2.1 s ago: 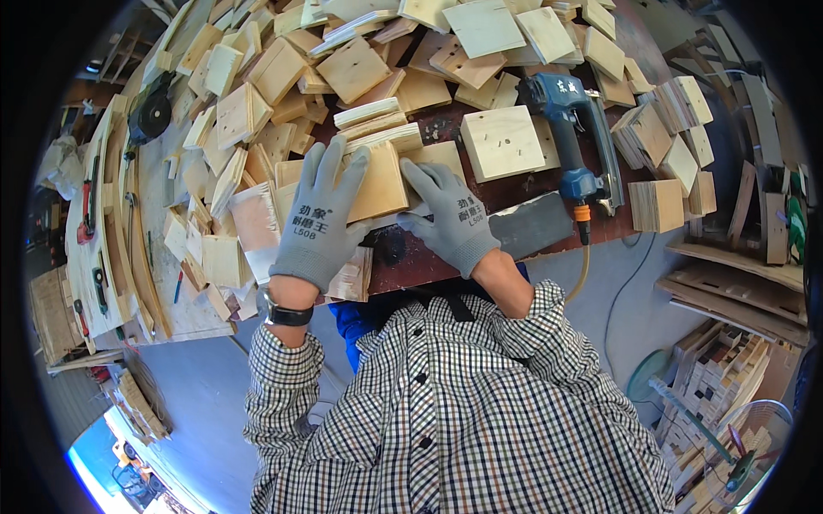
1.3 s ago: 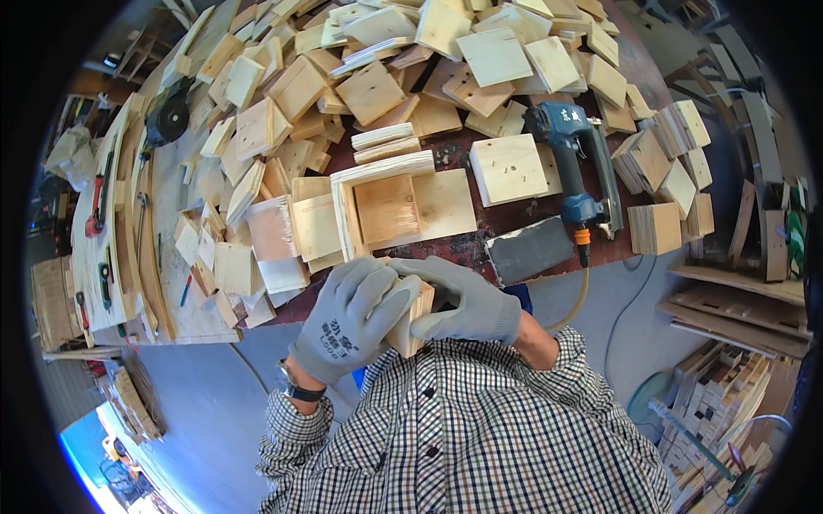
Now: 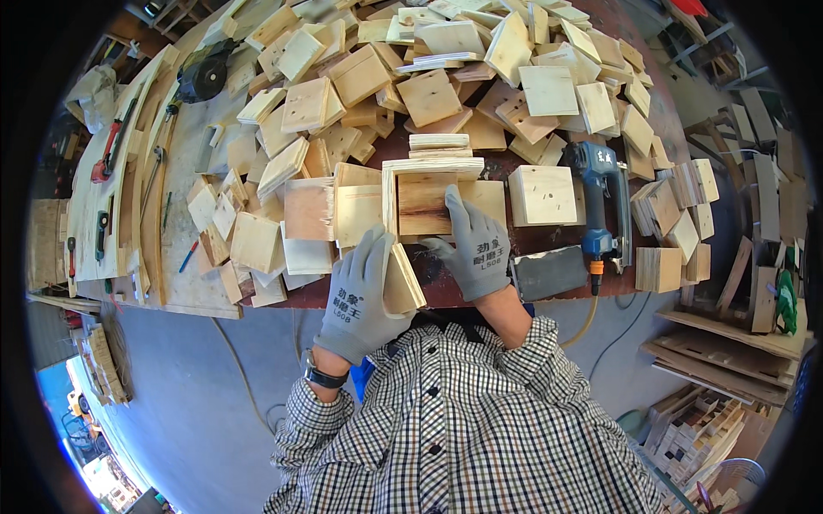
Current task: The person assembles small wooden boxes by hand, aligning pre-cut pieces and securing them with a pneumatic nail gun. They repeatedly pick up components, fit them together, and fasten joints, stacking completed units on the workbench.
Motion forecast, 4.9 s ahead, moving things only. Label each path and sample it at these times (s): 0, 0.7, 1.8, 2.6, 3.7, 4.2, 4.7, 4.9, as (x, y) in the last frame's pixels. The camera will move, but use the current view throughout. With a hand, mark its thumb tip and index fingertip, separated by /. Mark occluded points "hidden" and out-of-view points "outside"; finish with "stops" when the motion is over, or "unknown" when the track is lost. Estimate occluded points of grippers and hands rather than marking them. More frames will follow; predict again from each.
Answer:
plain tan plywood square: (400, 279) (393, 279) (385, 280) (392, 260) (407, 214) (436, 248) (386, 274) (386, 314)
plywood square with dark streak: (426, 204) (429, 203) (435, 200) (432, 200) (454, 194) (496, 237) (406, 290) (395, 331)
smooth orange-brown plywood square: hidden hidden hidden hidden (450, 195) (491, 230) (421, 293) (401, 332)
left hand: (408, 304)/(388, 234) (406, 313)/(385, 232) (400, 314)/(379, 234) (405, 284)/(367, 200) (411, 246)/(397, 161) (458, 282)/(428, 186) (387, 322)/(398, 240) (337, 350)/(414, 256)
right hand: (426, 241)/(453, 191) (422, 239)/(456, 174) (419, 240)/(453, 186) (464, 213)/(467, 194) (427, 216)/(449, 195) (476, 271)/(502, 217) (481, 291)/(455, 238) (491, 233)/(493, 200)

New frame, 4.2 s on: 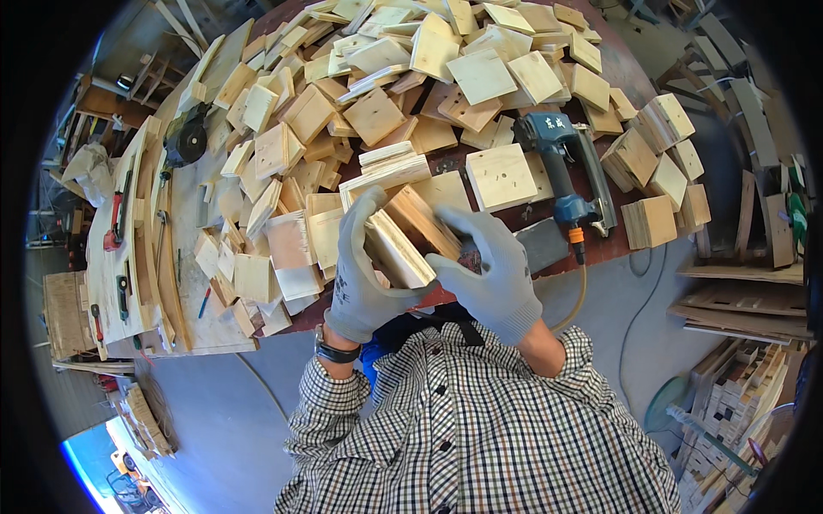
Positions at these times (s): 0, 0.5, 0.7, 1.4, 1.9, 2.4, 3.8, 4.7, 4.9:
plain tan plywood square: (396, 251) (358, 284) (361, 318) (364, 326) (346, 295) (325, 291) (368, 219) stops
plywood square with dark streak: (417, 225) (360, 290) (350, 327) (355, 334) (345, 296) (327, 291) (371, 213) stops
smooth orange-brown plywood square: (428, 221) (382, 290) (376, 329) (383, 333) (389, 300) (368, 288) (397, 201) stops
plywood square with four holes: hidden (380, 216) (380, 216) (390, 211) (441, 224) (430, 269) (418, 270) stops
left hand: (430, 279)/(371, 197) (360, 324)/(370, 252) (321, 356)/(381, 263) (338, 361)/(385, 279) (370, 340)/(351, 253) (367, 331)/(323, 256) (386, 252)/(379, 206) (396, 236)/(378, 201) (397, 237)/(378, 195)
right hand: (434, 263)/(447, 208) (429, 279)/(404, 237) (443, 225)/(443, 195) (401, 234)/(424, 190) (456, 245)/(461, 213) (454, 273)/(446, 247) (395, 243)/(417, 192) (417, 211)/(411, 198) (424, 221)/(414, 206)

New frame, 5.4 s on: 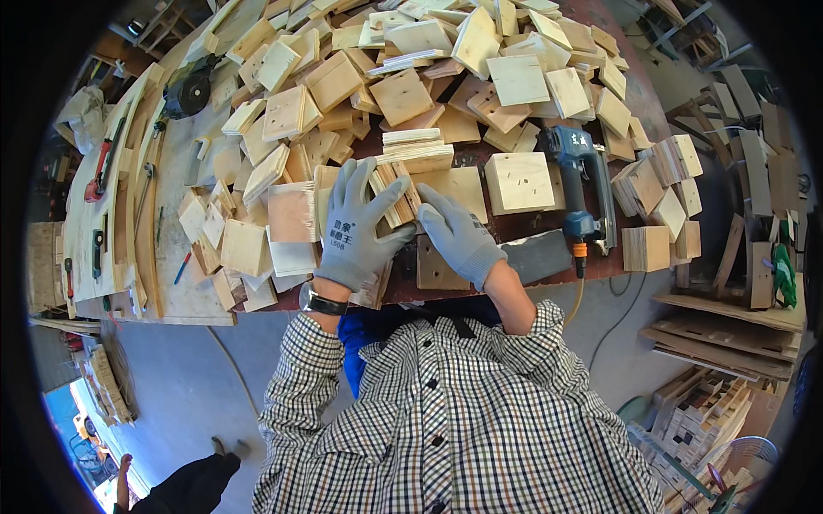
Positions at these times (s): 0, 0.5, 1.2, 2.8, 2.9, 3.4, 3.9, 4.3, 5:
plain tan plywood square: (385, 198) (382, 200) (384, 198) (294, 206) stops
plywood square with dark streak: (396, 195) (393, 198) (395, 193) hidden hidden (407, 203) (384, 206) stops
smooth orange-brown plywood square: (408, 190) (406, 193) (408, 190) (455, 243) (458, 242) (428, 207) (396, 204) (395, 196) (394, 196)
plywood square with four holes: (440, 263) (440, 263) (440, 263) hidden hidden (435, 206) (405, 199) (407, 189) (409, 188)
left hand: (405, 229)/(404, 180) (403, 230)/(384, 172) (400, 230)/(391, 176) (447, 285)/(415, 247) (449, 272)/(418, 235) (416, 258)/(365, 208) (396, 244)/(376, 175) (402, 231)/(385, 172) (399, 233)/(395, 178)
right hand: (425, 209)/(425, 189) (421, 208)/(421, 188) (406, 212)/(422, 182) (461, 262)/(482, 254) (461, 264)/(482, 262) (422, 232)/(467, 176) (395, 249)/(424, 183) (405, 232)/(416, 175) (409, 214)/(419, 184)

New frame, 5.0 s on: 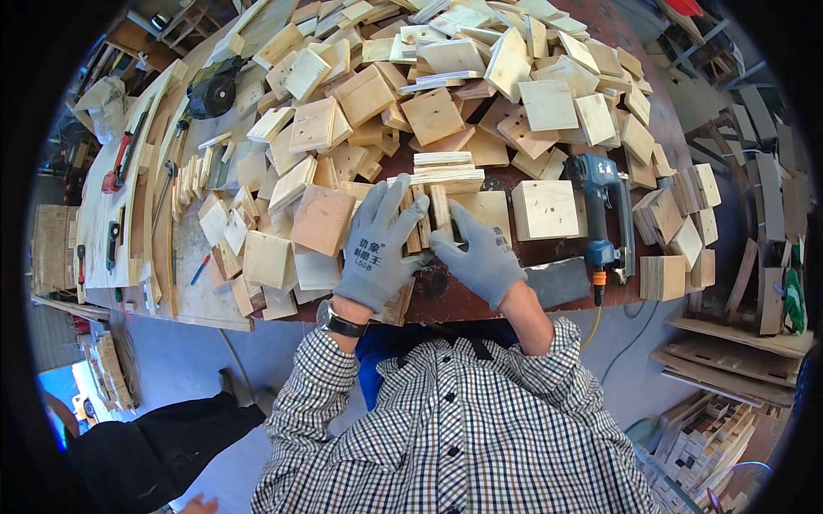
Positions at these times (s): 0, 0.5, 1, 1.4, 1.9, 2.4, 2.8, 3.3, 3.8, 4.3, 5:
plywood square with dark streak: (410, 221) (413, 219) (414, 224) (415, 222) (408, 223) (412, 220) (413, 222) (414, 209) (419, 206) (432, 206) (433, 215)
plywood square with four holes: (441, 213) (449, 288) (450, 300) stops
light plywood square with two small holes: (432, 116) (432, 116) (432, 116) (434, 120) (460, 213) (434, 214) (436, 217) (435, 206) hidden hidden hidden
left hand: (426, 253)/(425, 199) (427, 251)/(421, 209) (428, 253)/(421, 208) (428, 250)/(425, 204) (422, 248)/(409, 181) (421, 249)/(427, 195) (426, 248)/(427, 196) (422, 238)/(413, 172) (431, 246)/(382, 175) (428, 259)/(411, 219) (414, 254)/(414, 216)
right hand: (437, 236)/(448, 206) (474, 289)/(475, 272) (456, 139)/(479, 122) (440, 119)/(468, 108) (457, 224)/(478, 212) (436, 232)/(446, 202) (444, 262)/(447, 209) (400, 237)/(450, 211) (427, 222)/(459, 211) (449, 219)/(455, 223) (447, 250)/(465, 204)

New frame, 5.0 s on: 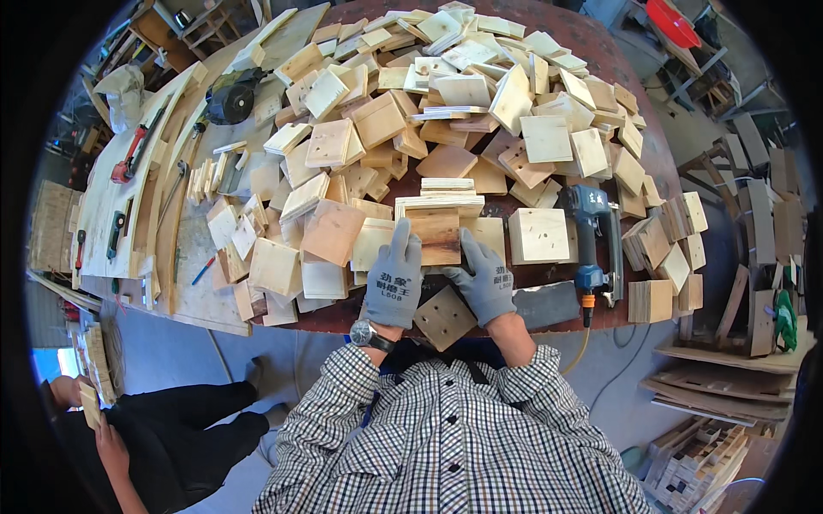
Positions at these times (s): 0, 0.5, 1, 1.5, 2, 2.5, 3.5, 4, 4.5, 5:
left hand: (413, 272)/(415, 235) (424, 268)/(425, 224) (481, 277)/(473, 273) (448, 278)/(457, 270) (483, 276)/(487, 257) (484, 267)/(486, 261) (486, 273)/(482, 249) (474, 275)/(475, 250) (423, 295)/(443, 282) (433, 276)/(449, 264)
right hand: (445, 270)/(464, 227) (446, 264)/(465, 223) (466, 274)/(469, 247) (462, 287)/(474, 249) (470, 279)/(477, 248) (494, 272)/(488, 241) (493, 265)/(489, 241) (489, 270)/(485, 241) stops

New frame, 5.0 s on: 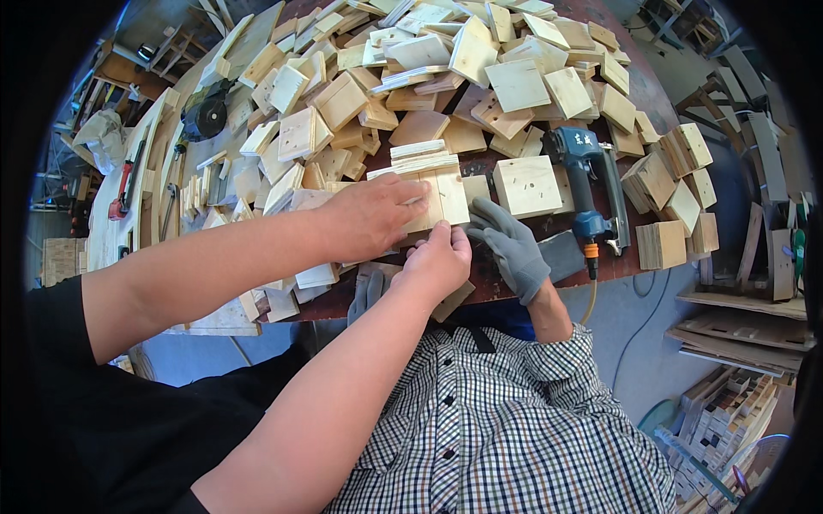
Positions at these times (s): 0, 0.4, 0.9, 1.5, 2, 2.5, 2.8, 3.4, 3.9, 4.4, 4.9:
left hand: (428, 247)/(443, 232) (437, 248)/(446, 231) (480, 254)/(474, 252) (463, 223)/(457, 223) (461, 206)/(456, 193) (470, 203)/(468, 199) (456, 193)/(454, 185) (458, 231)/(456, 219) (395, 264)/(395, 257) (411, 305)/(403, 272) (414, 307)/(390, 275)
right hand: (487, 235)/(479, 202) (487, 235)/(478, 202) (488, 229)/(481, 203) (488, 217)/(474, 202) (470, 238)/(467, 216) (490, 230)/(482, 211) (487, 229)/(479, 206) (476, 231)/(467, 208) (482, 223)/(477, 204) (478, 223)/(475, 206) (463, 204)/(473, 187)

